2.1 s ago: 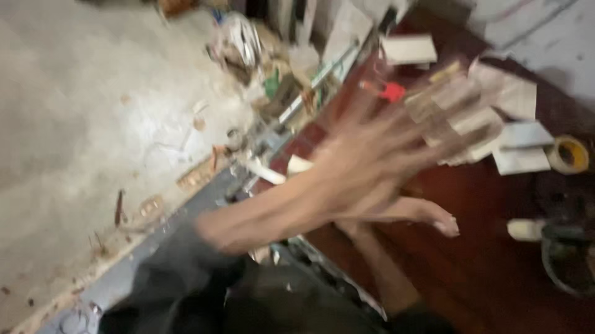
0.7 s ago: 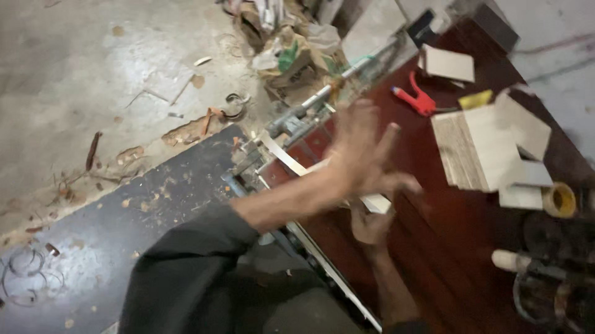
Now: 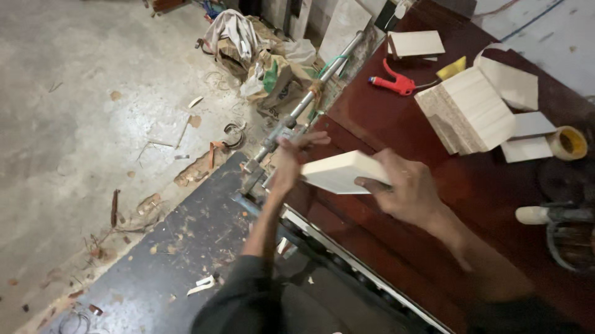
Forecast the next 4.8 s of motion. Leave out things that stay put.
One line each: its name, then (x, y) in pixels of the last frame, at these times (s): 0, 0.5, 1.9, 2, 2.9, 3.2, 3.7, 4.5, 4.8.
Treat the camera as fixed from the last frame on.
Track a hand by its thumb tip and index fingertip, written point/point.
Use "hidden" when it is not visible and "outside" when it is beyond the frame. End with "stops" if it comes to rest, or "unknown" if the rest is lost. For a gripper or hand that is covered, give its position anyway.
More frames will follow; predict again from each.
light wooden board with edge banding: (344, 173) (344, 188) (323, 179) (322, 179) (355, 190) (347, 192) (355, 198) (359, 195) (365, 185)
left hand: (281, 139)/(329, 136) (317, 145)/(353, 113) (455, 234)/(482, 125) (428, 201)/(447, 112) (282, 139)/(294, 118) (312, 188)/(336, 127) (340, 155)/(374, 139) (449, 218)/(433, 168) (335, 125)/(347, 139)
right hand: (362, 180)/(378, 166) (354, 196)/(362, 184) (328, 188)/(336, 172) (324, 187)/(332, 171) (378, 191)/(398, 176) (351, 206)/(356, 185) (354, 206)/(355, 191) (353, 202)/(360, 179) (385, 194)/(396, 187)

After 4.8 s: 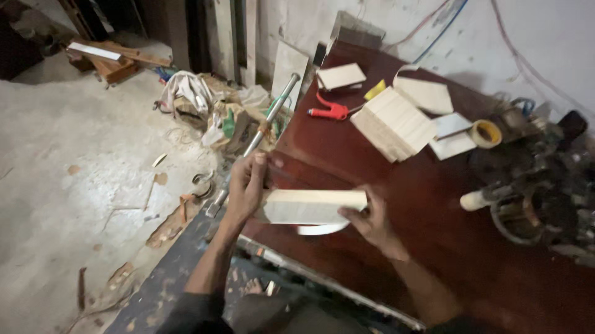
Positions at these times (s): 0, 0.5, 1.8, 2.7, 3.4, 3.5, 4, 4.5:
light wooden board with edge banding: (310, 207) hidden (306, 220) (305, 230) (368, 139) (440, 89) (431, 96) (428, 101)
left hand: (267, 159)/(285, 169) (304, 192)/(306, 153) (252, 186)/(292, 158) (382, 244)/(365, 180) (270, 215)/(272, 209) (270, 209)/(272, 205) (272, 198)/(273, 196) (374, 167)/(386, 143)
right hand: (330, 211)/(340, 202) (291, 222)/(295, 207) (311, 227)/(309, 210) (324, 242)/(328, 224) (413, 124)/(426, 116) (476, 78)/(492, 78) (474, 66)/(482, 63) (354, 328)/(352, 318)

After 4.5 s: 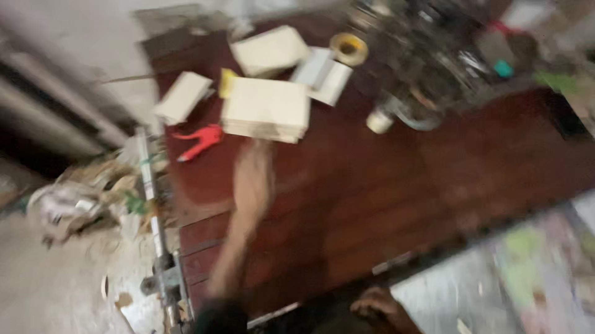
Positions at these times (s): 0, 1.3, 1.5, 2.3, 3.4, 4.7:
light wooden board: (267, 104) (472, 192) (420, 180) (429, 176) (432, 167) (349, 180)
left hand: (272, 162)/(262, 135) (518, 287)/(518, 281) (426, 229)/(422, 231) (394, 214)/(383, 198) (371, 139)/(371, 134) (389, 215)/(352, 207)
right hand: (364, 295)/(358, 289) (509, 178)/(504, 165) (452, 163)/(447, 153) (441, 32)/(433, 34) (426, 190)/(420, 162) (345, 185)/(336, 177)

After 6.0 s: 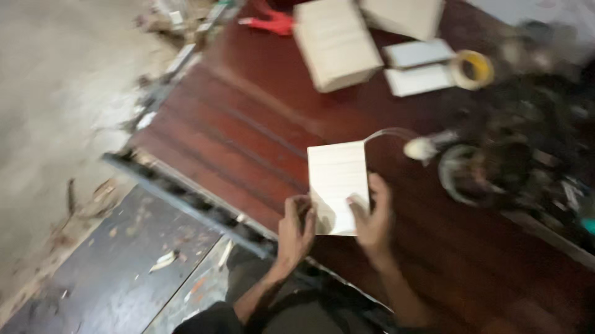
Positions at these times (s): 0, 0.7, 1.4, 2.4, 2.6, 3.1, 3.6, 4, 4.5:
light wooden board: (338, 187) (189, 121) (186, 122) (176, 109) (179, 110) (195, 113) (191, 110) (202, 132) (200, 139)
cream edge banding strip: (386, 133) (178, 52) (183, 72) (119, 60) (160, 63) (118, 58) (116, 91) (143, 120) (149, 125)
left hand: (309, 209)/(303, 198) outside/(21, 168) (162, 127)/(159, 121) (140, 77)/(119, 75) (142, 79)/(121, 73) (125, 68)/(107, 69) (114, 128)/(121, 127) (45, 93)/(101, 31) (144, 101)/(193, 52)
right hand: (348, 196)/(373, 171) (199, 131)/(201, 104) (198, 134)/(197, 111) (191, 125)/(189, 102) (191, 123)/(187, 99) (203, 127)/(222, 108) (198, 103)/(200, 67) (206, 137)/(208, 107) (208, 149)/(205, 124)

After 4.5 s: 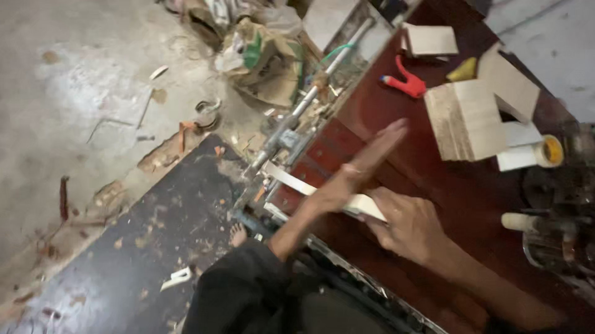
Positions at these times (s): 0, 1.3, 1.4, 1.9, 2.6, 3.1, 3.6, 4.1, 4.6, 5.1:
light wooden board: (356, 206) (339, 201) (351, 204) (331, 208) (339, 215) (366, 189) (382, 209) (389, 210) (385, 209) (390, 214)
left hand: (361, 188)/(385, 129) (416, 182)/(422, 120) (429, 199)/(426, 129) (341, 226)/(337, 185) (347, 234)/(346, 203) (283, 187)/(298, 140) (340, 179)/(374, 140) (377, 183)/(387, 133) (358, 212)/(358, 184) (368, 212)/(365, 205)
right hand: (366, 218)/(366, 193) (340, 204)/(347, 185) (364, 212)/(370, 182) (444, 215)/(423, 167) (412, 208)/(373, 155) (389, 213)/(402, 187) (357, 211)/(358, 191) (356, 213)/(362, 196) (399, 246)/(423, 143) (435, 193)/(460, 133)

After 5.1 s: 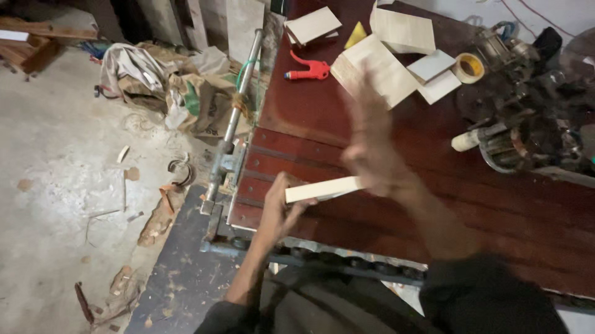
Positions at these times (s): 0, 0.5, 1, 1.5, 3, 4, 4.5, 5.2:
light wooden board: (330, 189) (337, 188) (333, 191) (345, 190) (307, 192) (280, 193) (282, 194) (286, 193)
cream edge banding strip: hidden hidden hidden hidden (271, 118) (216, 195) (222, 198) (226, 198)
left hand: (311, 197)/(305, 191) (317, 198)/(317, 181) (280, 168)/(299, 147) (304, 164)/(317, 131) (243, 134)/(260, 114) (191, 206)/(216, 141) (253, 166)/(266, 127) (280, 166)/(302, 117)
right hand: (335, 156)/(334, 97) (245, 213)/(221, 140) (331, 202)/(325, 177) (326, 201)/(321, 174) (334, 186)/(334, 171) (294, 197)/(290, 173) (298, 204)/(286, 187) (291, 196)/(289, 179)

